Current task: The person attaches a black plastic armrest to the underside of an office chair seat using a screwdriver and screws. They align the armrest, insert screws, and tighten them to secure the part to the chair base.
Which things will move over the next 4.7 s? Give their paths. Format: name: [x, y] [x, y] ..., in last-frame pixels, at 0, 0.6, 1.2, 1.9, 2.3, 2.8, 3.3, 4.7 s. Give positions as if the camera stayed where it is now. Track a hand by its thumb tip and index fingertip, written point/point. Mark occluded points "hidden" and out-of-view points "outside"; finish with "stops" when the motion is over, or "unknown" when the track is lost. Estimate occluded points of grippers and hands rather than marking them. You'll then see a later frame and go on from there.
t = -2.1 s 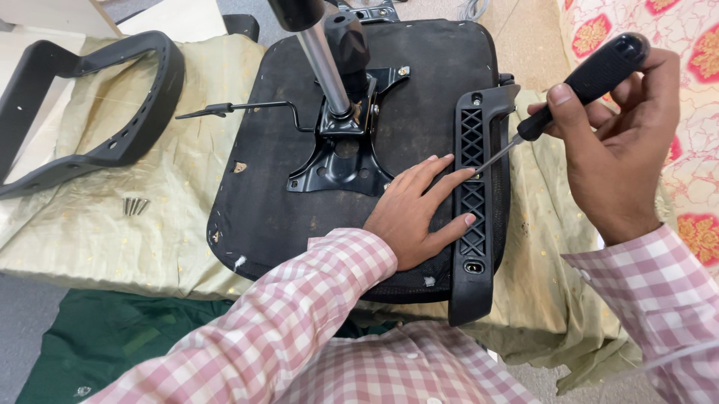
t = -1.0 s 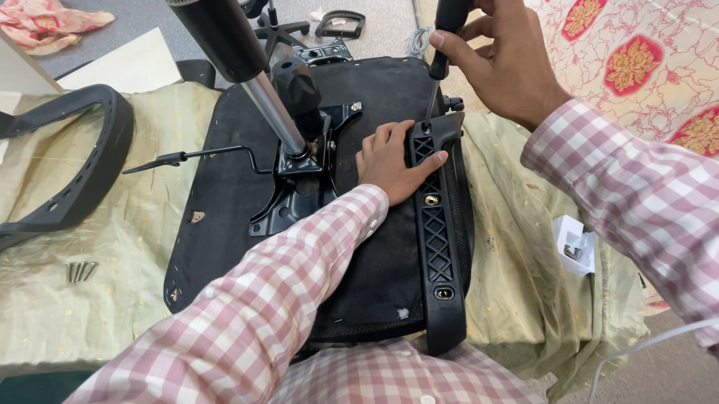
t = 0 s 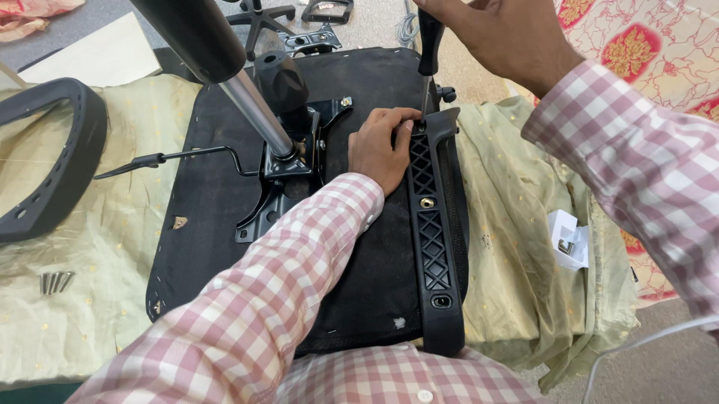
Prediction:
black-handled screwdriver: [430, 45] [434, 46] [438, 38] [437, 29] [439, 34] [433, 35] [415, 41] [411, 35]
black office chair seat with gas lift and base: [308, 202] [308, 202] [308, 202] [308, 202] [308, 202] [308, 202] [312, 200] [322, 197]
left hand: [411, 119]/[418, 115] [460, 153]/[417, 118] [453, 141]/[422, 107] [457, 138]/[425, 104] [457, 142]/[422, 107] [281, 126]/[228, 106] [281, 72]/[284, 115] [277, 84]/[274, 105]
right hand: [438, 6]/[437, 9] [423, 0]/outside outside outside outside outside outside outside

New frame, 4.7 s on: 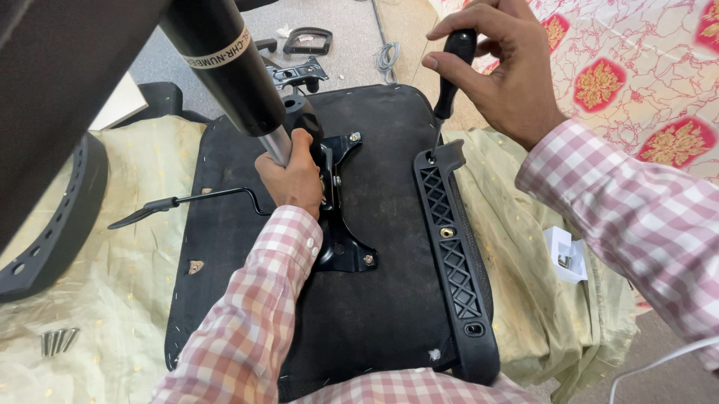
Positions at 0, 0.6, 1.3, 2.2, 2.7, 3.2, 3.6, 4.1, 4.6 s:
black-handled screwdriver: [447, 92] [440, 94] [444, 106] [436, 105] [430, 101] [441, 101] [449, 99] [449, 102] [442, 98]
right hand: [434, 60]/[438, 34] [439, 63]/[442, 41] [420, 79]/[430, 54] [419, 69]/[425, 50] [427, 64]/[417, 45] [431, 72]/[433, 54] [441, 66]/[435, 45] [438, 65]/[458, 47] [438, 63]/[454, 42]

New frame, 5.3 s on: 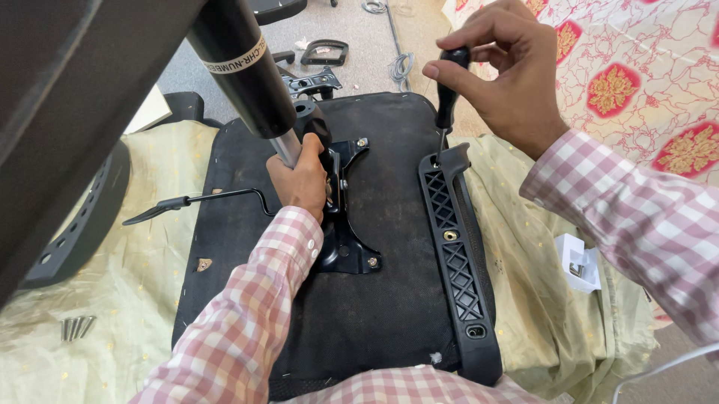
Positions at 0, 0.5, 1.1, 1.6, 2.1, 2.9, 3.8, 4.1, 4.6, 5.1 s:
right hand: [434, 64]/[440, 45] [443, 60]/[442, 44] [440, 67]/[460, 43] [458, 65]/[463, 40] [431, 65]/[444, 49] [445, 70]/[462, 51] [453, 69]/[457, 53] [446, 59]/[456, 51] [445, 63]/[453, 50] [446, 67]/[443, 41]

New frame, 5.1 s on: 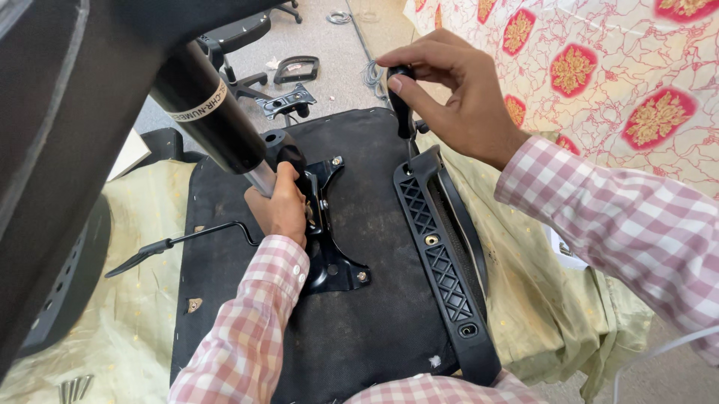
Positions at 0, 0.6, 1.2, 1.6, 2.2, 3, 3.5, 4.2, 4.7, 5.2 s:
black-handled screwdriver: [404, 117] [407, 114] [407, 120] [401, 119] [411, 114] [420, 110] [430, 115] [410, 114] [404, 115] [405, 119]
right hand: [392, 82]/[384, 57] [408, 91]/[397, 67] [389, 90]/[398, 72] [399, 96]/[397, 70] [402, 92]/[413, 67] [418, 78]/[426, 52] [414, 69]/[429, 47] [418, 73]/[404, 51] [380, 84]/[402, 64] [385, 89]/[395, 75]

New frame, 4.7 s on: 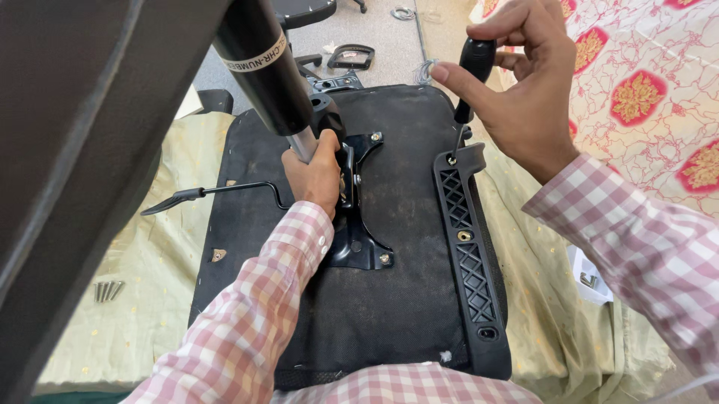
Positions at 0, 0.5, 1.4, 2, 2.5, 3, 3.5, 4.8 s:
right hand: [450, 61]/[478, 43] [453, 67]/[467, 54] [472, 59]/[487, 40] [477, 68]/[483, 42] [478, 61]/[489, 48] [464, 54]/[477, 35] [454, 64]/[462, 40] [437, 72]/[460, 59]

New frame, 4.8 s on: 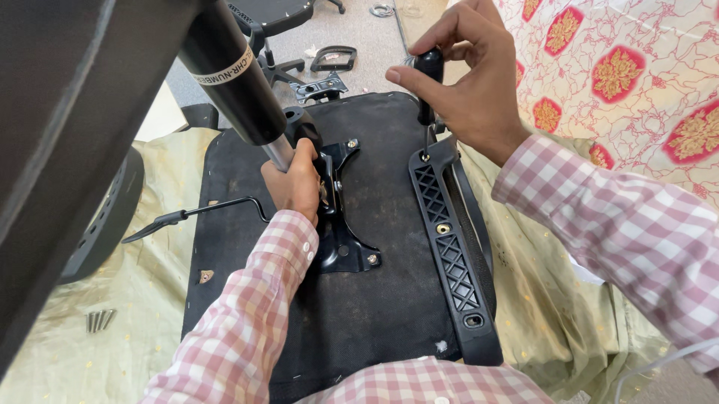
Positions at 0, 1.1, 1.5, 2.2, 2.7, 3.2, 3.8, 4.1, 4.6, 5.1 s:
black-handled screwdriver: [427, 102] [424, 99] [418, 100] [484, 249] [490, 248] [509, 238] [510, 243] [510, 251] [512, 269] [506, 275]
black plastic lattice armrest: [448, 248] [448, 248] [448, 248] [436, 248] [456, 252] [510, 248] [529, 255] [528, 270] [528, 304] [506, 307]
silver screw: [424, 156] [424, 156] [424, 156] [424, 156] [424, 156] [424, 156] [424, 156] [424, 156] [428, 173] [393, 212]
black office chair seat with gas lift and base: [333, 233] [330, 234] [330, 232] [328, 230] [321, 232] [340, 230] [316, 229] [322, 242] stops
left hand: [310, 146]/[309, 165] [311, 146]/[307, 163] [312, 144]/[305, 158] [316, 142]/[312, 158] [312, 142]/[306, 156] [328, 154]/[312, 157] [321, 162]/[291, 159] [386, 205]/[362, 197] [447, 189]/[429, 177] [417, 224]/[410, 218]
right hand: [398, 71]/[419, 57] [429, 76]/[425, 55] [429, 72]/[428, 46] [414, 193]/[433, 201] [445, 178]/[460, 187] [453, 176]/[460, 179] [467, 173]/[474, 174] [458, 186]/[452, 180] [455, 205]/[439, 193] [446, 215]/[435, 197]

